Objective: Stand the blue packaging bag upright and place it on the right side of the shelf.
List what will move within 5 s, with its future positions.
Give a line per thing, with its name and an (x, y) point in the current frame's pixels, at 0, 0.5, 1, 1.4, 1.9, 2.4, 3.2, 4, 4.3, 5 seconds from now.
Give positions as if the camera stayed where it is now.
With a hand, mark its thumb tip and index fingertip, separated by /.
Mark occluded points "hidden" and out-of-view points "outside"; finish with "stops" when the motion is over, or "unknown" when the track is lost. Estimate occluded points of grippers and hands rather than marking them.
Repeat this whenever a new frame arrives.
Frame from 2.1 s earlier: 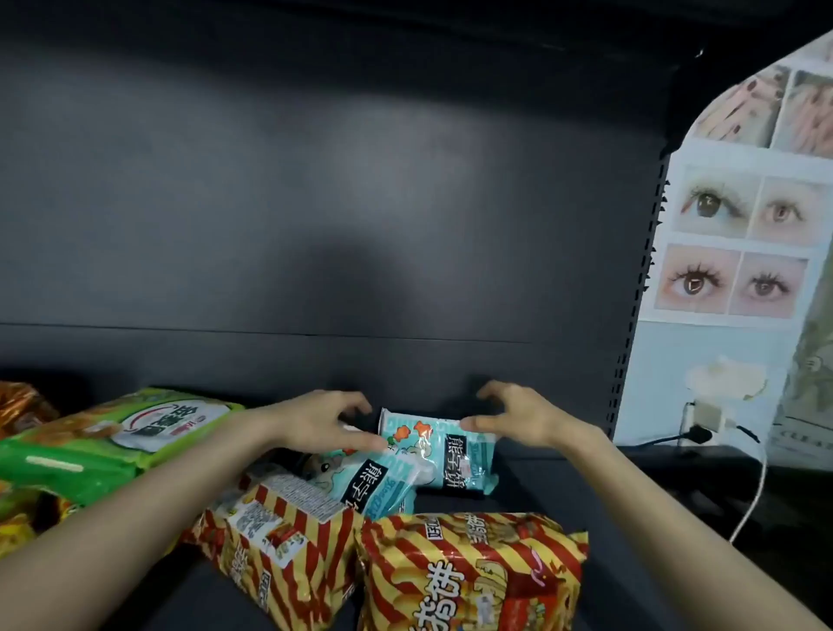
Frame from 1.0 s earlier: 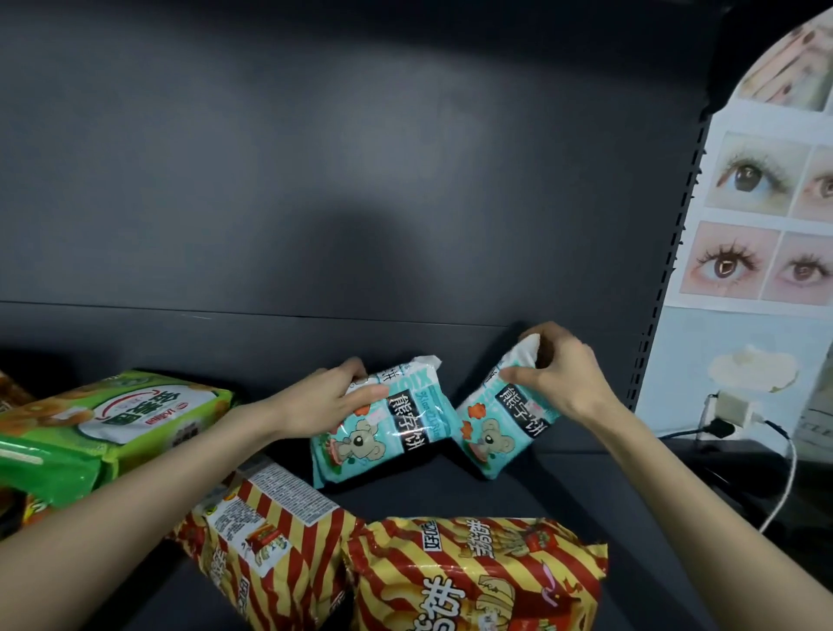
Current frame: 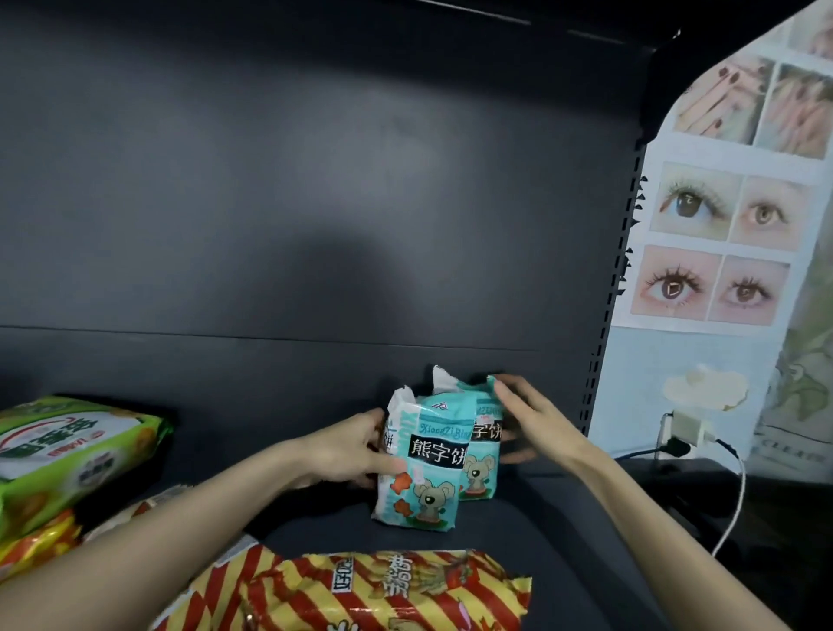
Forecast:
blue koala biscuit bag: (476, 436) (456, 427) (457, 430) (437, 423) stops
blue koala biscuit bag: (424, 459) (462, 465) stops
red and gold striped biscuit bag: (388, 608) (388, 608) (388, 608) (388, 608) (388, 608) (414, 629) (377, 563) (346, 513) (364, 557) (354, 515)
red and gold striped biscuit bag: (182, 572) (182, 572) (182, 572) (182, 572) (182, 572) (195, 588) (269, 572) (221, 548) stops
left hand: (406, 463)/(413, 429) (444, 493)/(435, 428) (430, 484)/(430, 444) (416, 479)/(417, 445) (242, 616)/(278, 542) outside/(237, 563) (184, 478)/(205, 493) (210, 609)/(177, 501) (194, 628)/(171, 530) outside/(156, 515)
right hand: (488, 384)/(483, 379) (469, 451)/(459, 416) (466, 459)/(457, 420) (492, 460)/(495, 429) outside/(416, 552) outside/(479, 526) (344, 502)/(365, 464) (322, 600)/(384, 463) (354, 532)/(399, 457) (355, 534)/(394, 426)

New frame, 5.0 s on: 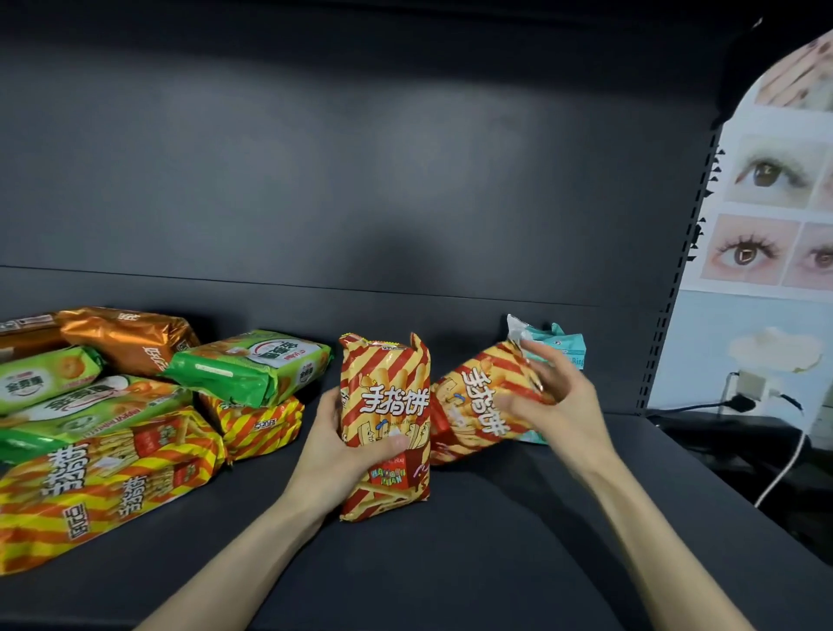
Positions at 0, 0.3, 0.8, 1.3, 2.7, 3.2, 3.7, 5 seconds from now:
red and gold striped biscuit bag: (482, 402) (463, 428) (452, 396) (450, 375) (428, 364) (440, 367) (443, 366) (452, 362)
red and gold striped biscuit bag: (385, 425) (378, 424) (376, 401) (386, 379) (439, 385) (443, 384) (452, 382) (462, 380)
left hand: (412, 443)/(365, 388) (407, 441)/(363, 387) (394, 427)/(355, 387) (406, 399)/(377, 372) (439, 400)/(424, 370) (443, 415)/(430, 373) (451, 416)/(432, 371) (449, 424)/(437, 395)
right hand: (492, 404)/(513, 341) (455, 384)/(490, 335) (432, 382)/(461, 342) (441, 355)/(462, 330) (434, 364)/(448, 351) (449, 356)/(454, 339) (448, 390)/(463, 345) (469, 386)/(482, 354)

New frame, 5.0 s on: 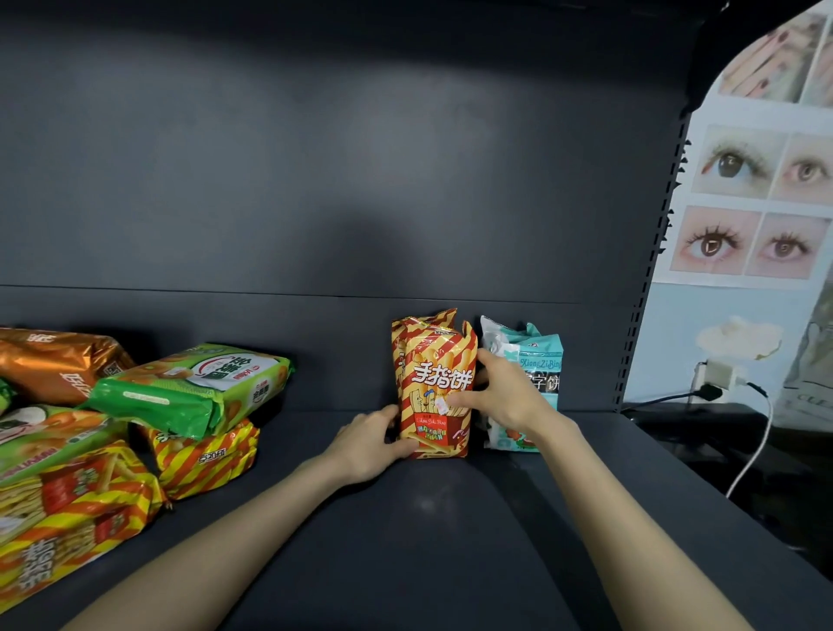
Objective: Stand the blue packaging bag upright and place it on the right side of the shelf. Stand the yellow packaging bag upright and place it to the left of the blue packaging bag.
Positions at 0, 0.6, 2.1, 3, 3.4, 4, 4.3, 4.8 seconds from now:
green ring biscuit pack: (193, 388) (193, 388) (193, 388) (193, 388) (178, 389) (197, 386) (189, 370) (194, 383)
green ring biscuit pack: (42, 440) (42, 440) (42, 440) (42, 440) (42, 440) (42, 440) (42, 440) (24, 467)
left hand: (423, 439)/(409, 406) (395, 401)/(385, 384) (431, 329)/(412, 303) (120, 388)/(119, 354) (82, 397)/(96, 368) (108, 386)/(126, 380) (94, 397)/(109, 394) (26, 426)/(22, 410)
right hand: (444, 397)/(455, 361) (470, 368)/(476, 323) (453, 372)/(461, 321) (243, 390)/(259, 345) (179, 381)/(225, 366) (176, 375)/(242, 362) (166, 382)/(232, 331) (167, 385)/(227, 351)

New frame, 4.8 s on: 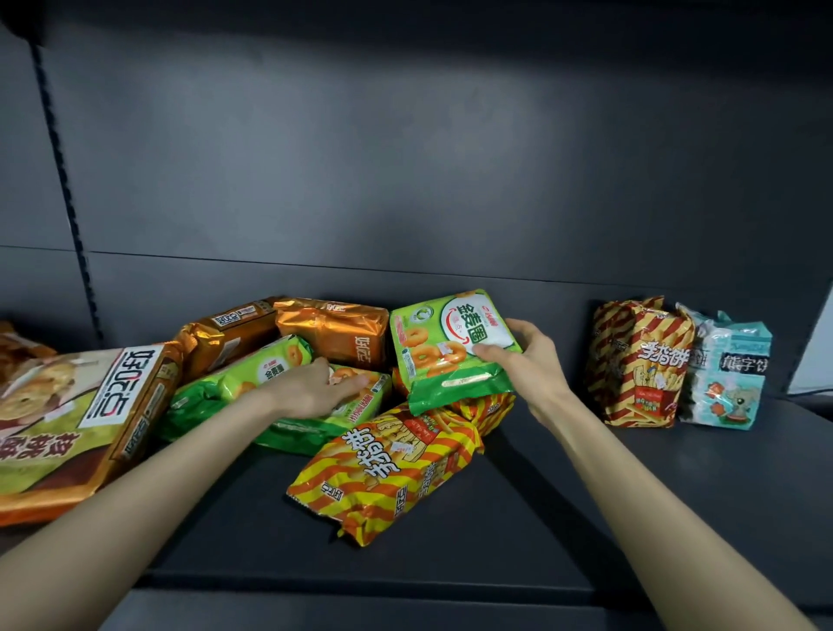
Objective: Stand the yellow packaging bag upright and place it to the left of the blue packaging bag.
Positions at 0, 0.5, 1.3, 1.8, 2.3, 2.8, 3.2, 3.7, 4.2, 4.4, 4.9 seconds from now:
green ring biscuit pack: (453, 350) (488, 362) (506, 349) (458, 347) (385, 388) (387, 406) (403, 393) (395, 392) (414, 394) (434, 395) (438, 395)
green ring biscuit pack: (323, 410) (358, 420) (397, 404) (375, 389) (385, 368) (392, 380) (407, 369) (401, 367) (420, 371) (441, 373) (445, 373)
green ring biscuit pack: (237, 385) (237, 385) (237, 385) (237, 385) (237, 385) (237, 385) (237, 385) (258, 409) (274, 404) (288, 407) (300, 404)
left hand: (370, 374)/(327, 364) (388, 405)/(378, 396) (393, 398)/(371, 348) (352, 354)/(350, 325) (369, 405)/(347, 337) (376, 426)/(345, 334) (389, 403)/(353, 354) (286, 409)/(245, 385) (301, 408)/(296, 407) (316, 412)/(310, 410) (312, 408)/(234, 404)
right hand: (469, 348)/(494, 323) (506, 364)/(522, 339) (540, 354)/(552, 312) (498, 347)/(502, 289) (421, 374)/(411, 312) (424, 404)/(434, 321) (437, 386)/(452, 323) (421, 384)/(446, 314) (440, 389)/(459, 322) (459, 391)/(474, 324) (460, 397)/(477, 327)

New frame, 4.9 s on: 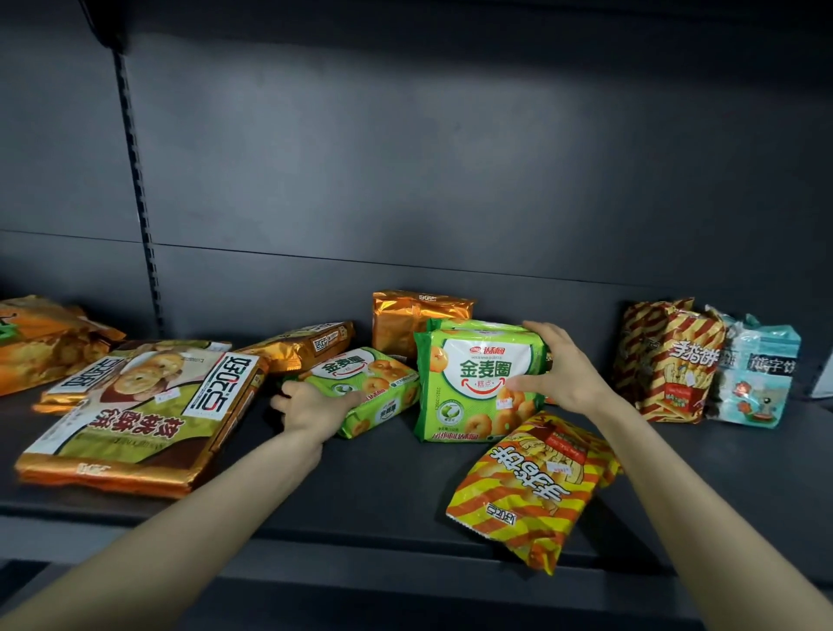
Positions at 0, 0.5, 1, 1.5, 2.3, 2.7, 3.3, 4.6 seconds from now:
green ring biscuit pack: (479, 385) (472, 385) (468, 384) (454, 383) (448, 377) (446, 373) (442, 370) (438, 367)
green ring biscuit pack: (484, 366) (478, 363) (475, 363) (462, 362) (452, 358) (452, 356) (449, 354) (447, 349)
green ring biscuit pack: (359, 388) (363, 384) (353, 344) (381, 295) (443, 406) (441, 400) (436, 399) (429, 395)
copper foil biscuit pack: (420, 324) (420, 324) (420, 324) (420, 324) (420, 324) (424, 305) (377, 286) (296, 351)
left hand: (368, 392)/(294, 387) (364, 370)/(345, 376) (352, 343)/(315, 320) (345, 316)/(333, 269) (400, 316)/(395, 313) (405, 287)/(381, 272) (356, 259)/(341, 261) (411, 403)/(423, 308)
right hand: (504, 387)/(519, 322) (500, 383)/(519, 319) (499, 379)/(519, 319) (485, 367)/(507, 316) (470, 389)/(487, 317) (468, 384)/(482, 321) (462, 382)/(478, 323) (466, 378)/(478, 304)

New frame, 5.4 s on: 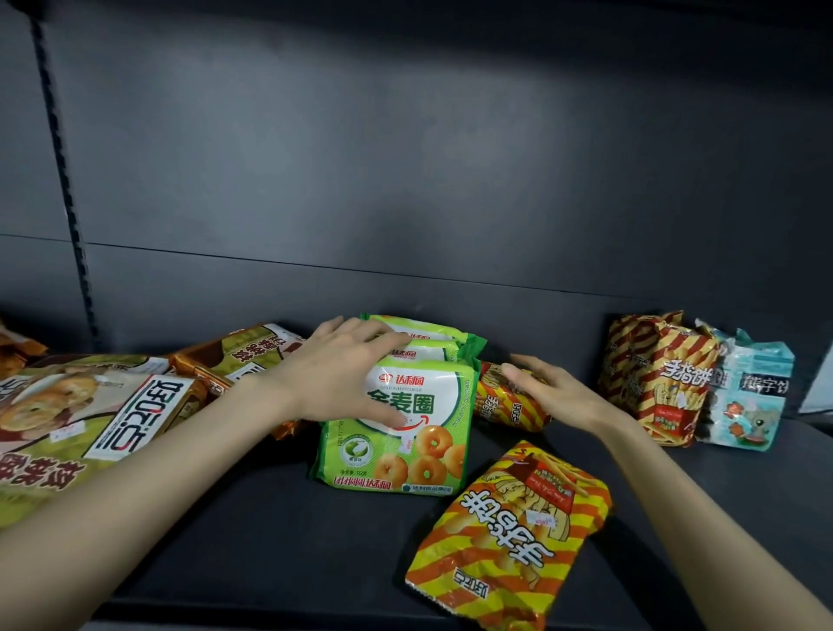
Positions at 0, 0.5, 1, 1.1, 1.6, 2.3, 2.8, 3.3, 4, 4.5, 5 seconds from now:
yellow and orange striped biscuit bag: (512, 533) (512, 533) (511, 534) (515, 535) (557, 521) (589, 507) (648, 467) (666, 476) (591, 402) (576, 377) (587, 377)
yellow and orange striped biscuit bag: (510, 397) (533, 413) (583, 434) (590, 440) (657, 470) (716, 469) (757, 462) (768, 480) hidden hidden hidden
left hand: (410, 419)/(417, 328) (407, 405)/(418, 366) (561, 549)/(496, 494) (569, 546)/(513, 497) (593, 548)/(578, 436) (574, 525)/(553, 421) (664, 450)/(633, 355) (706, 500)/(581, 367) (602, 467)/(567, 376) (576, 424)/(550, 376) (562, 416)/(546, 403)
right hand: (496, 365)/(503, 353) (554, 412)/(557, 410) (591, 436)/(626, 419) (596, 445)/(621, 427) (653, 471)/(640, 418) (697, 428)/(674, 386) (679, 392)/(694, 351) (740, 443)/(672, 371) (605, 431)/(602, 366) (589, 398)/(597, 348) (624, 394)/(627, 372)

